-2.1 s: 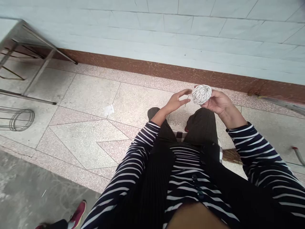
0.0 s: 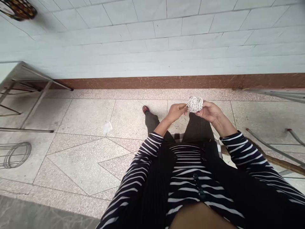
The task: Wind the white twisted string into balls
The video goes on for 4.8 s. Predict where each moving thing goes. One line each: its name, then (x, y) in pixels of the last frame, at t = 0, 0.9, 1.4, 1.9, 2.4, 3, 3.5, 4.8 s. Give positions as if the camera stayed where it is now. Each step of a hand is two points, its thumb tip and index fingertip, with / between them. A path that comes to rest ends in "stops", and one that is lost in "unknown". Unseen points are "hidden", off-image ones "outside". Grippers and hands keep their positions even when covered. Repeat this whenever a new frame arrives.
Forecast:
ball of white twisted string: (195, 104) (189, 91) (200, 75) (182, 111) (188, 86) (185, 110) (190, 82) hidden
left hand: (189, 107)/(189, 108) (179, 105)/(180, 99) (176, 112)/(175, 117) (172, 98)/(173, 103) (180, 107)/(179, 114) (179, 106)/(179, 110) (179, 106)/(178, 112) (162, 108)/(164, 107)
right hand: (197, 106)/(193, 101) (190, 94)/(188, 88) (200, 79)/(201, 72) (182, 114)/(180, 106) (185, 90)/(189, 83) (187, 112)/(184, 106) (189, 88)/(189, 78) unknown

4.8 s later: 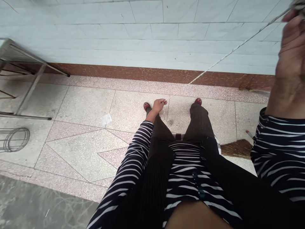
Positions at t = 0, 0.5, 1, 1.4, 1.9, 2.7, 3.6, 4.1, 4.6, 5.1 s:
ball of white twisted string: hidden (193, 69) (193, 97) (198, 94) (198, 84) (184, 112) (190, 104) (196, 97) (201, 81) (190, 108)
left hand: (164, 105)/(167, 104) (191, 86)/(193, 91) (183, 104)/(178, 111) (182, 103)/(181, 109) (184, 107)/(182, 112) (183, 101)/(180, 107) (186, 109)/(182, 116) (185, 102)/(186, 107) (184, 111)/(183, 116) (184, 102)/(184, 103)

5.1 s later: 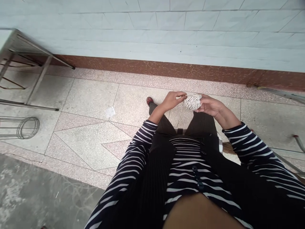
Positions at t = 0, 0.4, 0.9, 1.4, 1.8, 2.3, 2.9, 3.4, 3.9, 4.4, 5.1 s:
ball of white twisted string: (193, 102) (201, 91) (212, 86) (228, 70) (208, 78) (215, 68) (207, 66) (223, 56) (208, 59) (207, 68) (200, 86)
left hand: (187, 96)/(187, 97) (180, 96)/(182, 96) (173, 98)/(176, 99) (182, 97)/(181, 105) (187, 99)/(187, 98) (192, 91)/(191, 98) (189, 92)/(190, 88) (186, 95)/(185, 104) (194, 80)/(192, 90) (189, 101)/(184, 109) (188, 90)/(189, 93)
right hand: (195, 103)/(193, 97) (203, 92)/(196, 81) (215, 86)/(205, 74) (228, 71)/(229, 65) (209, 79)/(206, 77) (222, 66)/(220, 53) (209, 65)/(201, 60) (225, 55)/(220, 49) (210, 59)/(210, 50) (198, 74)/(208, 61) (204, 88)/(199, 79)

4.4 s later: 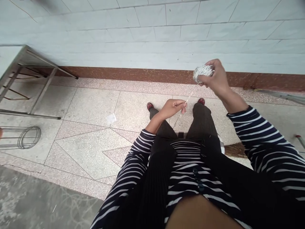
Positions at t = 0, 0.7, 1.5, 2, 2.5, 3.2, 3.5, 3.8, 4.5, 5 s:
ball of white twisted string: (203, 73) (198, 90) (207, 73) (223, 55) (222, 50) (235, 34) (261, 4) (225, 30) (203, 76) (204, 97)
left hand: (188, 104)/(184, 112) (186, 95)/(188, 97) (188, 99)/(188, 92) (188, 96)/(186, 105) (178, 107)/(177, 109) (190, 94)/(188, 102) (182, 101)/(180, 108) (190, 93)/(191, 88) (188, 100)/(184, 108) (188, 101)/(185, 107)
right hand: (196, 79)/(204, 67) (201, 92)/(197, 84) (208, 75)/(202, 72) (225, 59)/(225, 50) (227, 53)/(227, 45) (231, 36)/(232, 33) outside (220, 37)/(231, 12) (195, 83)/(202, 72) (205, 102)/(203, 92)

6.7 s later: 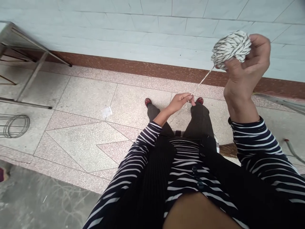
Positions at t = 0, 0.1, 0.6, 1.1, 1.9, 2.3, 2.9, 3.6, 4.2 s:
ball of white twisted string: (231, 50) (247, 38) hidden hidden (212, 71) (196, 110) (217, 81) (192, 115) (236, 49)
left hand: (196, 94)/(193, 103) (192, 100)/(188, 108) (183, 111)/(180, 116) (180, 99)/(182, 96) (185, 103)/(181, 110) (188, 90)/(183, 98) (191, 110)/(188, 113) (185, 96)/(181, 104) (201, 84)/(198, 90)
right hand: (225, 60)/(244, 40) (234, 54)/(253, 30) unknown

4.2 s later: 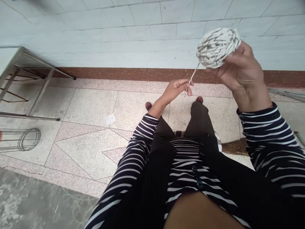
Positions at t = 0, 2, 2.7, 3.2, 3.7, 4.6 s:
ball of white twisted string: (218, 48) outside (194, 81) (206, 63) (193, 93) (201, 104)
left hand: (193, 83)/(192, 89) (181, 92)/(182, 89) (182, 74)/(179, 85) (191, 86)/(189, 93) (191, 95)/(185, 102) (180, 97)/(180, 102)
right hand: (221, 59)/(219, 40) outside (195, 81)/(193, 70) (206, 70)/(211, 55) (191, 98)/(190, 89) (203, 103)/(193, 100)

